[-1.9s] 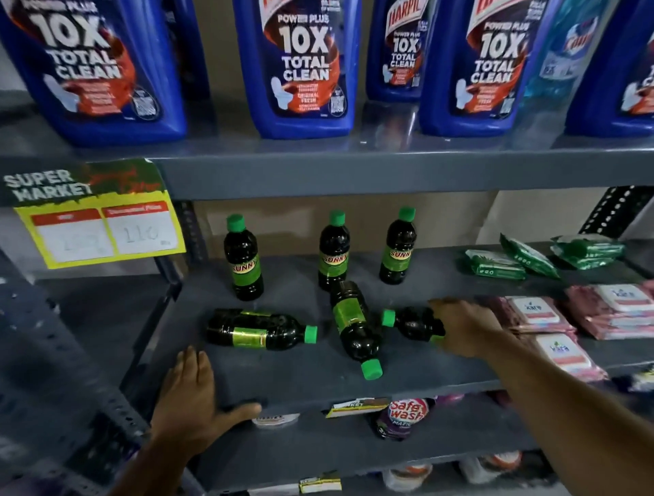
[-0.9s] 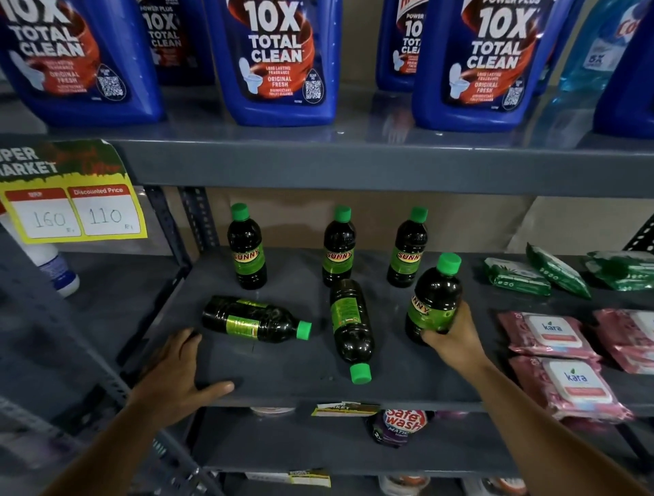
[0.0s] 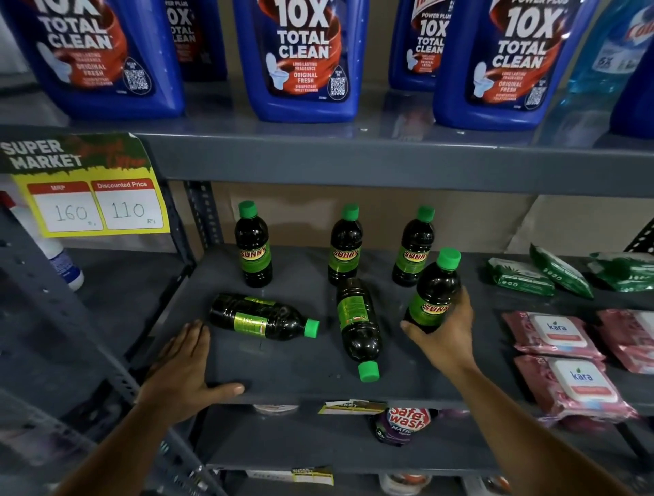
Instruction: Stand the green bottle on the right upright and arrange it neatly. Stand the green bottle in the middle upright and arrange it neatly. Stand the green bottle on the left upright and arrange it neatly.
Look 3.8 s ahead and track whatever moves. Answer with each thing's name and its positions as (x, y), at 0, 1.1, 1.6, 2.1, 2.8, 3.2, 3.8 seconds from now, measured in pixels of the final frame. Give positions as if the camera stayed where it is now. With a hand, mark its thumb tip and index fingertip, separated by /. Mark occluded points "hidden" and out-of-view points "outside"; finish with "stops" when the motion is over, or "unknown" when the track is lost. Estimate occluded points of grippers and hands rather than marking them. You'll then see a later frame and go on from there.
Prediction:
dark bottle with green cap and label: (358, 326) (363, 284) (358, 287) (360, 292) (353, 291) stops
dark bottle with green cap and label: (262, 318) (262, 318) (262, 318) (262, 318) (259, 319) (260, 306) (277, 306)
right hand: (407, 322)/(449, 290) (364, 257)/(368, 252) (343, 296)/(367, 262) (342, 310)/(369, 272) (299, 338)/(304, 315) (253, 279)/(267, 260) (268, 332)/(278, 281)

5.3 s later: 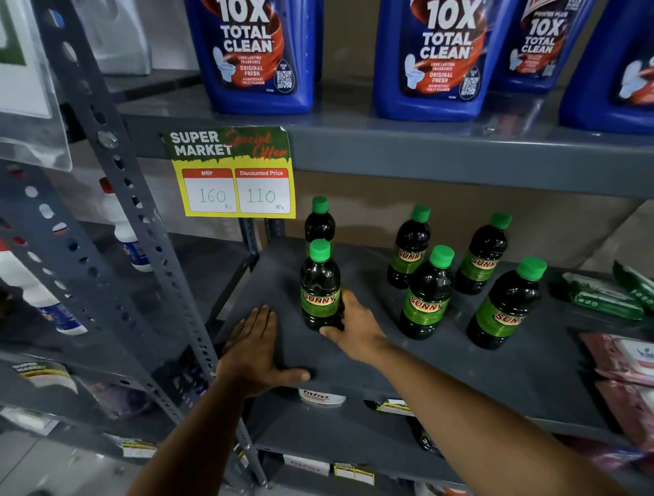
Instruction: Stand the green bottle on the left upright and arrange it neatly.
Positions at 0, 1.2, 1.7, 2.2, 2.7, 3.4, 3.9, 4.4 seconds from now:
dark bottle with green cap and label: (506, 305) (506, 305) (506, 305) (506, 305) (506, 305) (507, 303) (518, 331) (524, 349)
dark bottle with green cap and label: (427, 295) (427, 295) (427, 294) (421, 307) (414, 329) stops
dark bottle with green cap and label: (320, 287) (311, 324) stops
left hand: (308, 370)/(271, 306) (309, 387)/(270, 305) stops
right hand: (321, 329)/(333, 293) (319, 361)/(346, 312) (402, 321)/(434, 292) (395, 341)/(423, 310) (421, 357)/(467, 327) (465, 327)/(506, 313) (477, 365)/(508, 341) (477, 380)/(524, 352)

